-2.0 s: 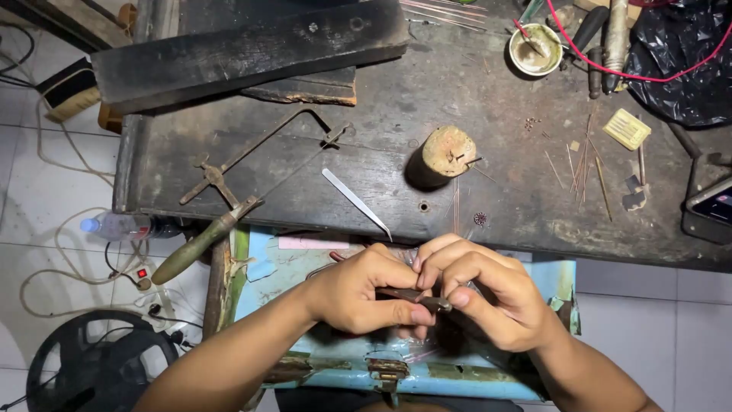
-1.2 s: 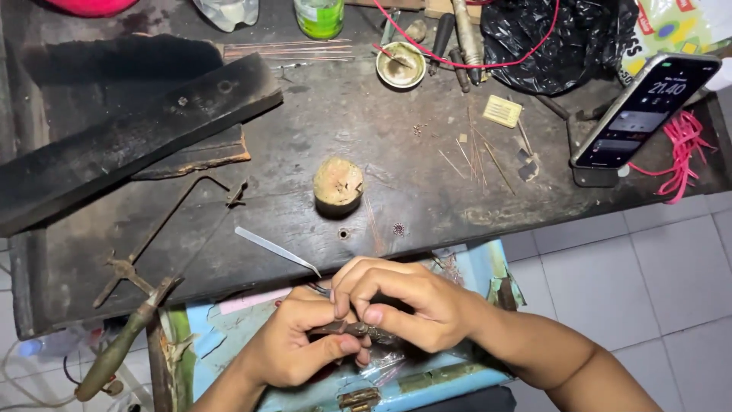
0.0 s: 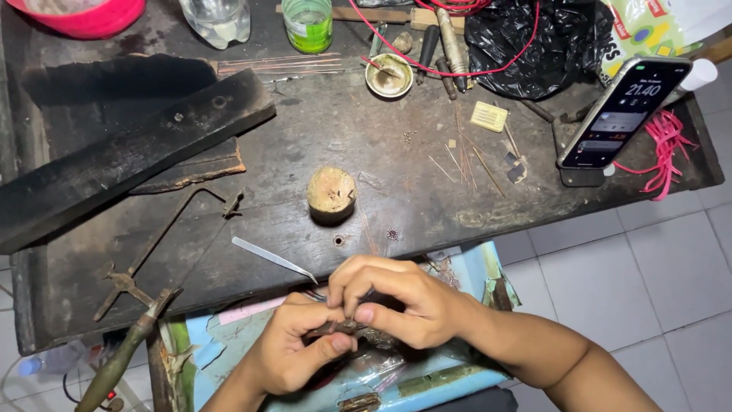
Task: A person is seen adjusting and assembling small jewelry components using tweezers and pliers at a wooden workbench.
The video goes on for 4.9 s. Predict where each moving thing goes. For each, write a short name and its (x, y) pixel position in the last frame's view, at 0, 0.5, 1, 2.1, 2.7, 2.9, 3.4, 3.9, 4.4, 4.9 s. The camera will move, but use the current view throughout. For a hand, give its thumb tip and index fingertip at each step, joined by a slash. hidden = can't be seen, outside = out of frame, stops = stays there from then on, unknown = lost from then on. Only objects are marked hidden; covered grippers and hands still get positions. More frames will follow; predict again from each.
dark-handled metal pliers: (334, 328) (314, 331) (322, 330) (323, 323) stops
right hand: (363, 310)/(351, 313) (503, 171)/(575, 147) (542, 165)/(616, 155) (405, 255)/(401, 237) (568, 180)/(640, 187) (568, 175)/(639, 184) (567, 173)/(642, 176) (574, 175)/(644, 181) (580, 165)/(650, 175) (579, 165)/(651, 172)

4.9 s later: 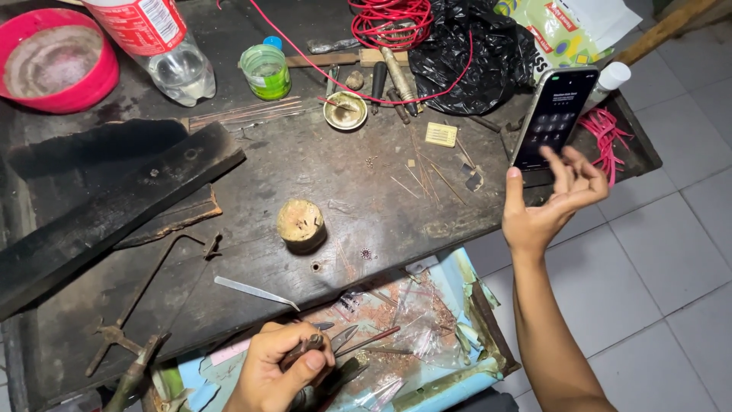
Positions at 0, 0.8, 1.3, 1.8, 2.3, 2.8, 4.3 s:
left hand: (323, 354)/(329, 366) (325, 355)/(331, 367) (324, 356)/(329, 369) (327, 356)/(331, 368) (328, 359)/(332, 372) (329, 362)/(333, 374) (334, 365)/(333, 379)
right hand: (520, 169)/(578, 167) (527, 162)/(587, 161) (518, 119)/(600, 102) (534, 177)/(589, 184) (529, 177)/(588, 180) (522, 164)/(588, 162) (336, 337)/(331, 336)

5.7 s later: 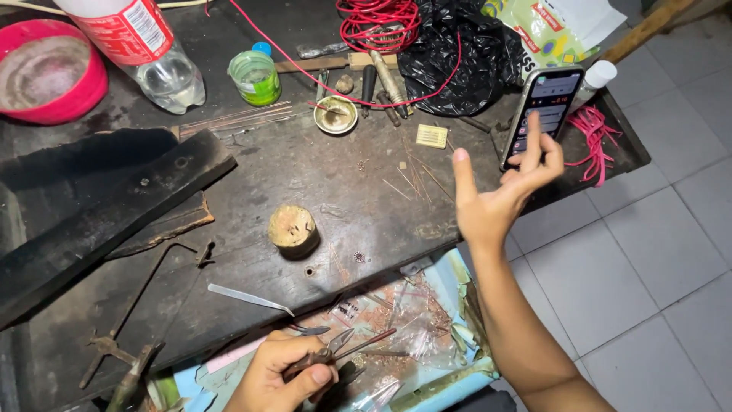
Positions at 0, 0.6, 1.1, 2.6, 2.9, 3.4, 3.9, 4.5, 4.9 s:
left hand: (330, 367)/(332, 380) (329, 368)/(331, 381) (329, 370)/(340, 373) (333, 375)/(332, 380) (332, 371)/(336, 376) (339, 373)/(327, 383) (339, 375)/(309, 385) (343, 372)/(347, 377) (338, 372)/(315, 384)
right hand: (462, 154)/(530, 145) (344, 310)/(329, 298) (336, 343)/(328, 342) (341, 345)/(333, 344) (341, 343)/(331, 344) (343, 343)/(338, 347) (344, 345)/(337, 350) (346, 343)/(342, 351) (344, 346)/(334, 349)

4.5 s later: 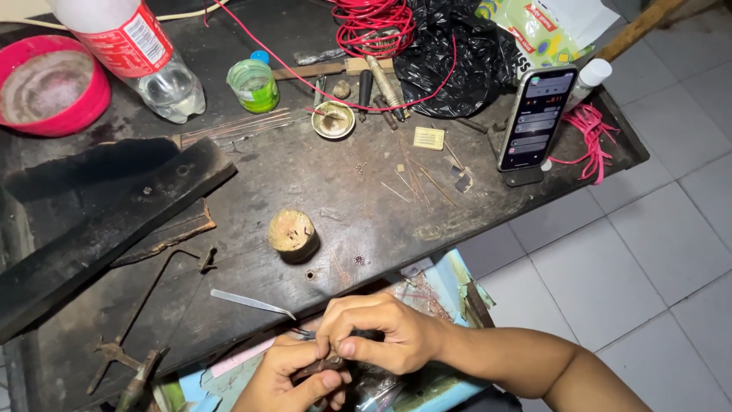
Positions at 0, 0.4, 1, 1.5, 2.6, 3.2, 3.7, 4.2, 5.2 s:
dark-handled metal pliers: (318, 366) (317, 368) (314, 357) (326, 382) (333, 380) (335, 379) (325, 363) (320, 365) (356, 379)
tiny copper jewelry piece: hidden hidden (344, 290) (353, 273) (352, 287) (358, 292) (353, 331) (346, 340) (409, 236)
left hand: (342, 374)/(347, 380) (338, 375)/(315, 387) (336, 361)/(339, 373) (326, 399)/(317, 390) (333, 387)/(335, 375) (335, 389)/(334, 373) (341, 369)/(351, 360) (334, 371)/(349, 365) (355, 386)/(357, 379)
right hand: (343, 346)/(340, 354) (341, 349)/(332, 352) (357, 287)/(357, 287) (362, 273)/(365, 270) (362, 287)/(367, 279) (369, 291)/(377, 281) (361, 324)/(365, 311) (353, 335)/(356, 323) (415, 233)/(430, 225)

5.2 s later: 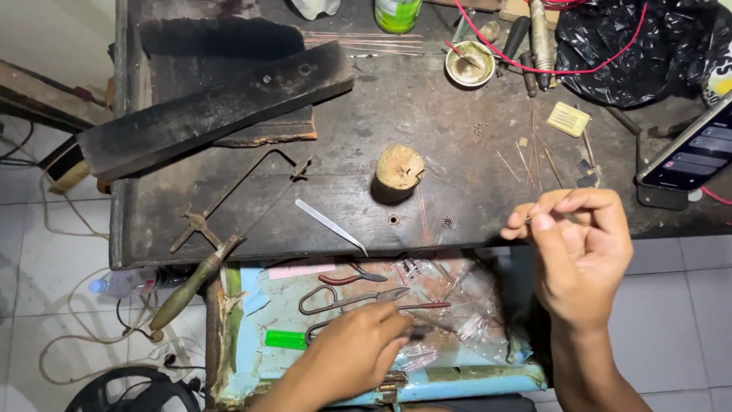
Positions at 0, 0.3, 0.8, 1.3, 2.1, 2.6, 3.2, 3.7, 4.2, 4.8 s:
tiny copper jewelry piece: (531, 217) (505, 235) (475, 250) (438, 181) hidden hidden hidden hidden hidden hidden
short thin copper wire: hidden hidden (421, 226) (423, 229) (428, 236) (430, 239) (431, 239) stops
left hand: (403, 339)/(404, 333) (406, 345)/(407, 319) (421, 270)/(411, 220) (419, 268)/(413, 233) (424, 271)/(422, 246) (431, 273)/(431, 253) (427, 268)/(428, 254) (426, 259)/(428, 247) (425, 253)/(427, 246) (425, 251)/(428, 241)
right hand: (539, 216)/(563, 214) (507, 241)/(518, 236) (482, 253)/(476, 254) (446, 183)/(439, 180) (442, 256)/(441, 251) (430, 260)/(433, 257) stops

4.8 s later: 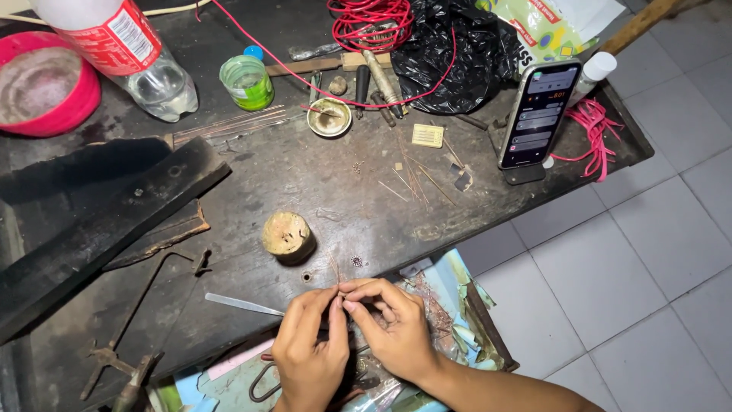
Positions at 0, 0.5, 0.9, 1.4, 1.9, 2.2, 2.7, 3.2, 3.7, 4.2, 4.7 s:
short thin copper wire: (339, 280) (338, 279) (325, 282) (329, 277) (326, 266) (326, 265) (330, 263) (332, 266) (337, 272) stops
right hand: (349, 304)/(349, 302) (349, 305)/(349, 300) (375, 299)/(374, 294) (363, 302)/(362, 300) (363, 302)/(354, 300) (366, 299)/(359, 299) (364, 303)/(359, 301) (366, 306)/(361, 302) (366, 311)/(363, 308) (493, 177)/(492, 179) (502, 193)/(505, 192)

